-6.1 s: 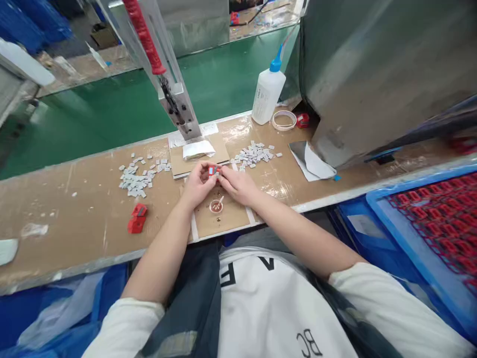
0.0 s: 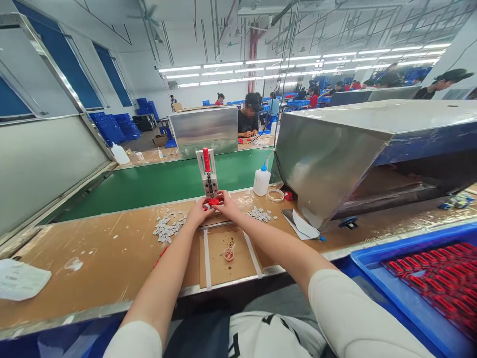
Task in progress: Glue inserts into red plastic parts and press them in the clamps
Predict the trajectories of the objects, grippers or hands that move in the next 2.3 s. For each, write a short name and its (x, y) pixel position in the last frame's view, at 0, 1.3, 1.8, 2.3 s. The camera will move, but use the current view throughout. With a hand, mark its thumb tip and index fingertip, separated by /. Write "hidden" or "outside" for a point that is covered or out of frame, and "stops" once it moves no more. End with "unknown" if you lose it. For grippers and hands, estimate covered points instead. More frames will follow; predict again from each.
red plastic part: (206, 206) hidden hidden (206, 226)
right hand: (211, 206)/(215, 194) (221, 215)/(213, 213) (239, 226)/(239, 220) (242, 223)/(243, 230)

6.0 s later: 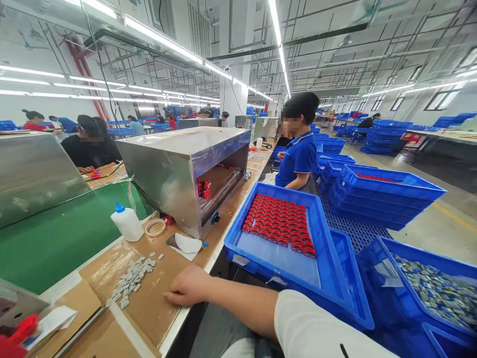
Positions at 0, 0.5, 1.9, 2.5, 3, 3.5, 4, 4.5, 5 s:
right hand: (164, 299)/(180, 297) (144, 293)/(160, 302) outside outside outside outside/(111, 353) outside outside outside

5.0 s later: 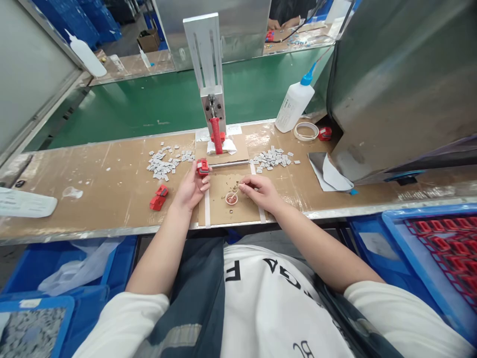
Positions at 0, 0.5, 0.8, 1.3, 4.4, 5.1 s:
red plastic part: (202, 168) (218, 176) (220, 179) (219, 178) (415, 243) (408, 221)
thin wooden glue stick: (238, 189) (236, 169) (231, 169) (229, 170) (242, 193) (242, 193)
left hand: (197, 158)/(205, 162) (220, 175)/(218, 171) (222, 177)/(220, 172) (222, 178)/(220, 172) (451, 253)/(399, 225) (435, 231)/(396, 209)
right hand: (237, 186)/(240, 191) (246, 163)/(243, 168) (237, 164)/(233, 170) (236, 165)/(233, 169) unknown

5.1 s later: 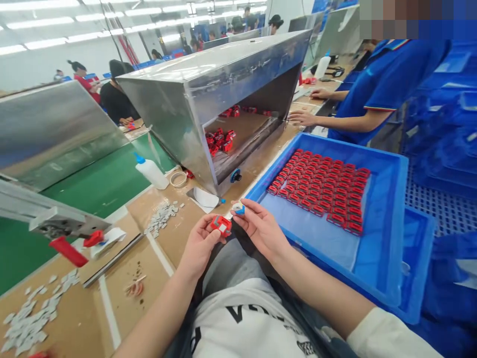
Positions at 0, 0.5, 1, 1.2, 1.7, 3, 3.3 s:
red plastic part: (220, 226) (202, 225) (204, 231) (208, 232) (210, 230) hidden hidden
white and blue insert: (238, 209) (230, 210) (225, 220) (222, 221) (217, 225) hidden hidden
left hand: (222, 229)/(220, 218) (200, 230)/(202, 215) (198, 227)/(207, 217) (203, 230)/(209, 219) (219, 238)/(214, 225) (218, 237)/(219, 236) (219, 238)/(219, 238)
right hand: (245, 210)/(241, 203) (230, 219)/(228, 206) (226, 226)/(219, 214) (222, 230)/(216, 217) (220, 231)/(213, 223) (275, 144)/(278, 137) (279, 151)/(278, 136)

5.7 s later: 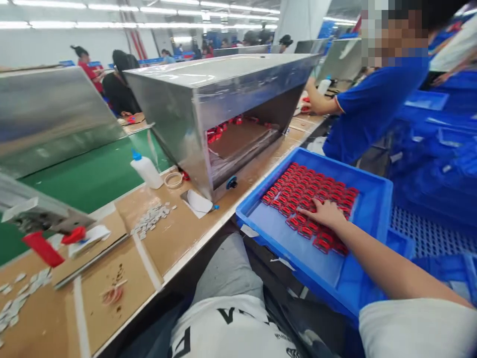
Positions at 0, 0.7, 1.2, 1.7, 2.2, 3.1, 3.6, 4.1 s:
bunch of red plastic parts: (317, 227) (305, 229) (303, 227) (303, 234) (299, 233) (305, 234) (308, 227) (317, 228)
right hand: (300, 209)/(313, 201) (287, 215)/(303, 201) (292, 213)/(299, 198) (289, 215)/(293, 200) (292, 207)/(295, 197) (310, 192)/(314, 195) (317, 153)/(309, 163) (282, 150)/(282, 147)

